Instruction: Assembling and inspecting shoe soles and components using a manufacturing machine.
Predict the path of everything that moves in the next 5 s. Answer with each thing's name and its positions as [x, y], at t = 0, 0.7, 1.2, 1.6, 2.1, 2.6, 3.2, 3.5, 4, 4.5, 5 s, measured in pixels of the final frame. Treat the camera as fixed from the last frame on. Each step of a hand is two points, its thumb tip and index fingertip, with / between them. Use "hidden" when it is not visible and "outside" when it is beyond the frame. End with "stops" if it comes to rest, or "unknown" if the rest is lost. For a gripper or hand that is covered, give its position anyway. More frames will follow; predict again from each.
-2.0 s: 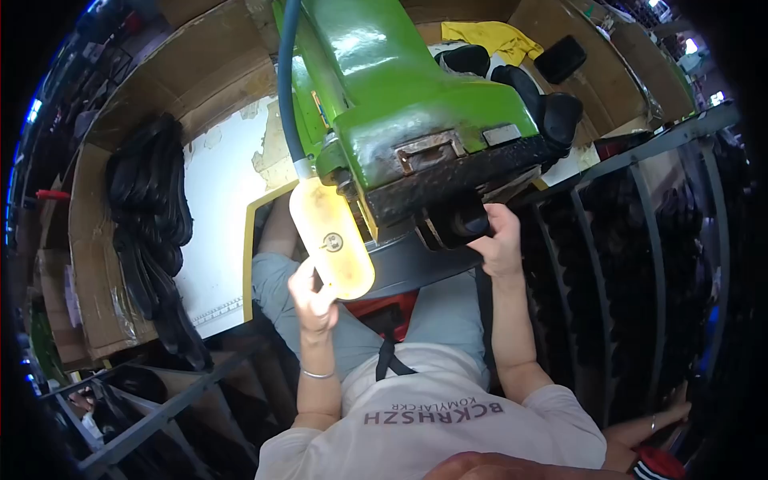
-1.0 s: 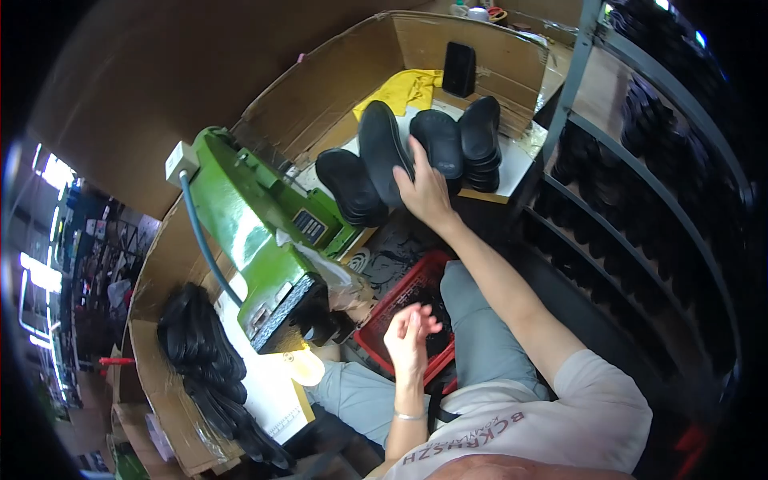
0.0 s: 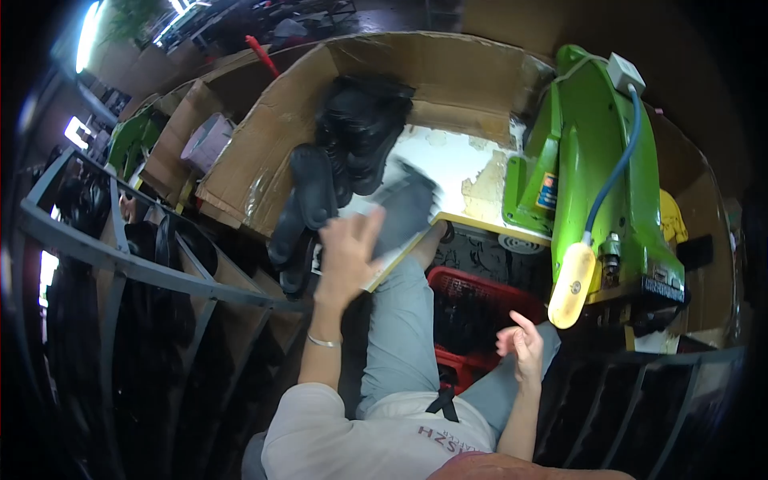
black shoe sole: [396, 218] [541, 369] [558, 359] [553, 332] [506, 339] [545, 366] [532, 335] [512, 344] [646, 307] [667, 254] [667, 254]
black shoe sole: [313, 185] [313, 185] [313, 185] [313, 185] [313, 185] [313, 185] [313, 185] [313, 185] [313, 185] [295, 190] [428, 289]
left hand: [381, 261]/[380, 211] [546, 347]/[545, 346] [533, 330]/[531, 331] [507, 311]/[510, 300] [437, 350]/[439, 338] [526, 328]/[525, 324] [469, 308]/[472, 294] [460, 365]/[464, 349] [358, 225]/[338, 207] [311, 206]/[292, 192] [375, 306]/[384, 302]
right hand: [517, 329]/[517, 313] [495, 413]/[510, 384] [556, 405]/[570, 381] [604, 329]/[610, 315] [538, 321]/[553, 306] [520, 413]/[529, 393] [574, 330]/[585, 301] [526, 325]/[556, 298] [662, 351]/[668, 346] [645, 281]/[644, 286] [520, 324]/[503, 315]

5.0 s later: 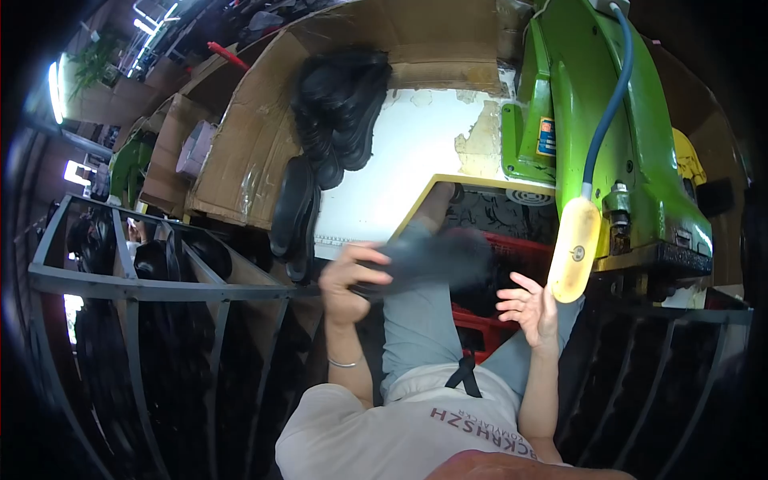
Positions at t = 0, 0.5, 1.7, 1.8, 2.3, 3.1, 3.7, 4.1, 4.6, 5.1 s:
black shoe sole: [426, 260] [551, 327] [536, 287] [557, 297] [546, 289] [584, 297] [522, 311] [563, 321] [585, 307] [526, 310]
left hand: [378, 283]/[384, 278] [553, 311]/[553, 301] [473, 285]/[471, 270] [514, 300]/[515, 287] [472, 268]/[477, 246] [549, 289]/[551, 269] [451, 319]/[451, 305] [551, 287]/[553, 281] [518, 296]/[518, 276] [463, 314]/[450, 302]
right hand: [537, 287]/[521, 278] [517, 373]/[529, 349] [591, 294]/[606, 273] [621, 294]/[638, 275] [586, 293]/[601, 276] [646, 275]/[653, 267] [554, 284]/[573, 269] [518, 353]/[532, 326] [621, 314]/[622, 306] [555, 292]/[574, 260]

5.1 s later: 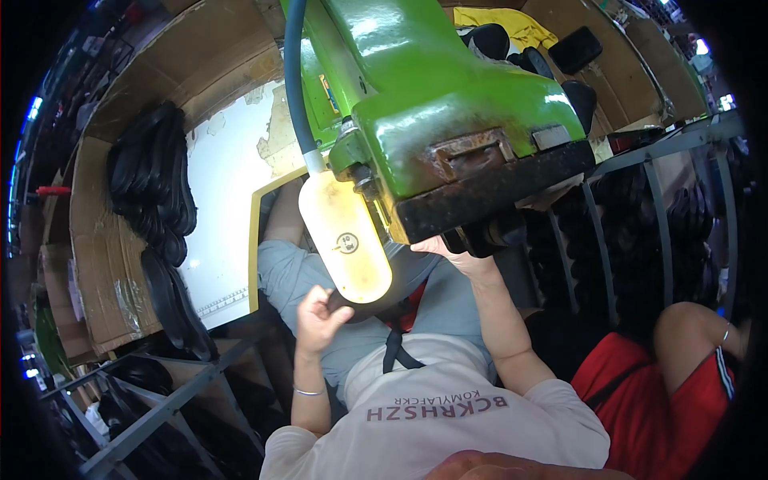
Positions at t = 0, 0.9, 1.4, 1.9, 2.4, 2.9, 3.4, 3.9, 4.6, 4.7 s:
black shoe sole: [390, 286] [598, 102] hidden hidden hidden [535, 62] stops
black shoe sole: [167, 294] [167, 294] [167, 294] [159, 300] [364, 290] [438, 274] [455, 249] [358, 279] [451, 282] [458, 276]
left hand: [351, 308]/[331, 305] [389, 263]/[384, 261] [208, 314]/[173, 321] [185, 320]/[171, 327] [347, 324]/[327, 285] [443, 240]/[437, 235] [409, 246]/[402, 233] [307, 287]/[304, 277] [409, 251]/[406, 241] [404, 252]/[397, 242]
right hand: [418, 244]/[424, 198] [575, 116]/[581, 114] [564, 153]/[558, 140] [401, 229]/[396, 224] [434, 261]/[425, 252] [437, 322]/[432, 289] [524, 210]/[525, 189] [430, 243]/[433, 206] [472, 311]/[468, 288] [496, 285]/[499, 268]

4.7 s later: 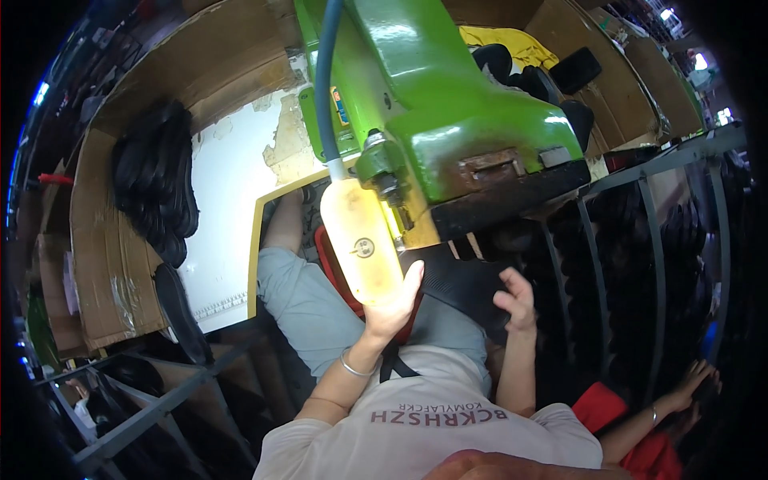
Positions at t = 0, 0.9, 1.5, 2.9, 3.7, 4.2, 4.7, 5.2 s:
black shoe sole: [458, 288] [401, 291] [411, 268] [471, 81] [440, 52] stops
black shoe sole: [181, 313] [181, 313] [181, 313] [179, 286] [445, 286] [446, 294] [422, 270] [403, 296]
left hand: [406, 265]/[400, 254] [377, 318]/[363, 313] [365, 268]/[357, 258] [200, 320]/[169, 313] [428, 274]/[404, 242] [432, 267]/[425, 255] [367, 274]/[358, 256] [396, 291]/[392, 273]
right hand: [493, 299]/[497, 282] [399, 272]/[420, 199] [464, 223]/[455, 218] [492, 124]/[475, 113] [471, 317]/[473, 290] [463, 342]/[458, 314] [488, 243]/[496, 219] [416, 253]/[426, 226]

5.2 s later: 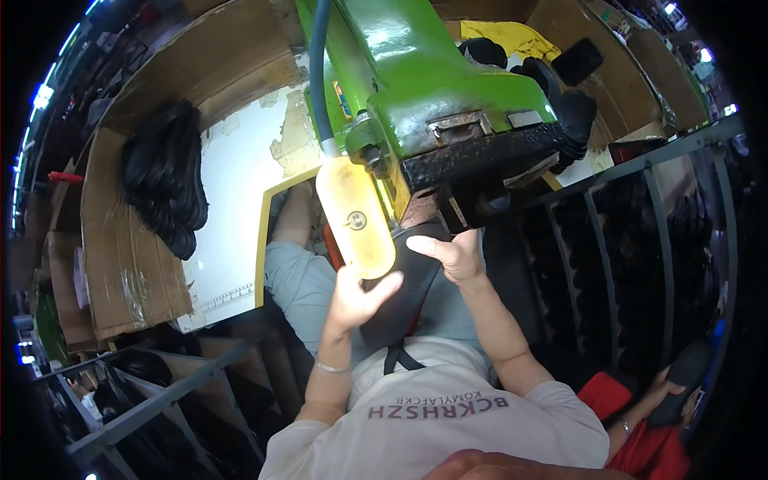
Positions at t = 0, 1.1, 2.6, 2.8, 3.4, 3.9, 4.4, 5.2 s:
black shoe sole: [402, 282] [431, 281] [389, 267] [421, 272] [427, 279] [361, 256] [424, 254] [609, 185]
left hand: [397, 280]/[393, 262] [408, 252]/[407, 244] [346, 302]/[332, 297] [420, 314]/[408, 301] [386, 266]/[382, 253] [300, 246]/[308, 223] [337, 271]/[313, 241] [475, 270]/[477, 263]
right hand: [415, 240]/[424, 214] [457, 321]/[452, 300] [415, 247]/[426, 199] [411, 242]/[430, 201] [409, 255]/[428, 225] [406, 306]/[407, 269] [469, 242]/[471, 239] [581, 191]/[599, 175]

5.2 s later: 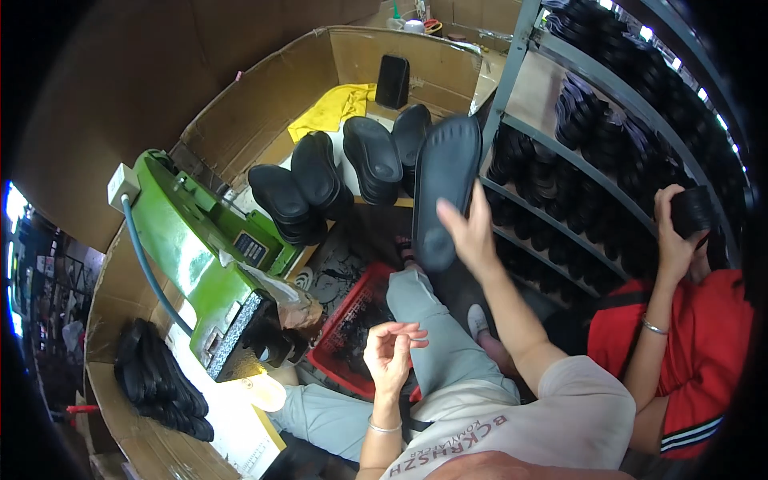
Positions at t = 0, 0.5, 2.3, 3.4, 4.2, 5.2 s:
black shoe sole: [445, 190] [380, 154] stops
black shoe sole: hidden hidden [379, 362] [337, 361] [384, 352] [389, 335]
left hand: [402, 334]/[401, 327] [243, 403]/[247, 404] [343, 363]/[333, 357] [302, 383]/[293, 375] [350, 339]/[351, 345] [344, 358]/[330, 351]
right hand: [443, 205]/[453, 174] [451, 137]/[447, 131] [422, 353]/[413, 336] [372, 296]/[368, 270] [409, 378]/[397, 359] [432, 293]/[424, 277]

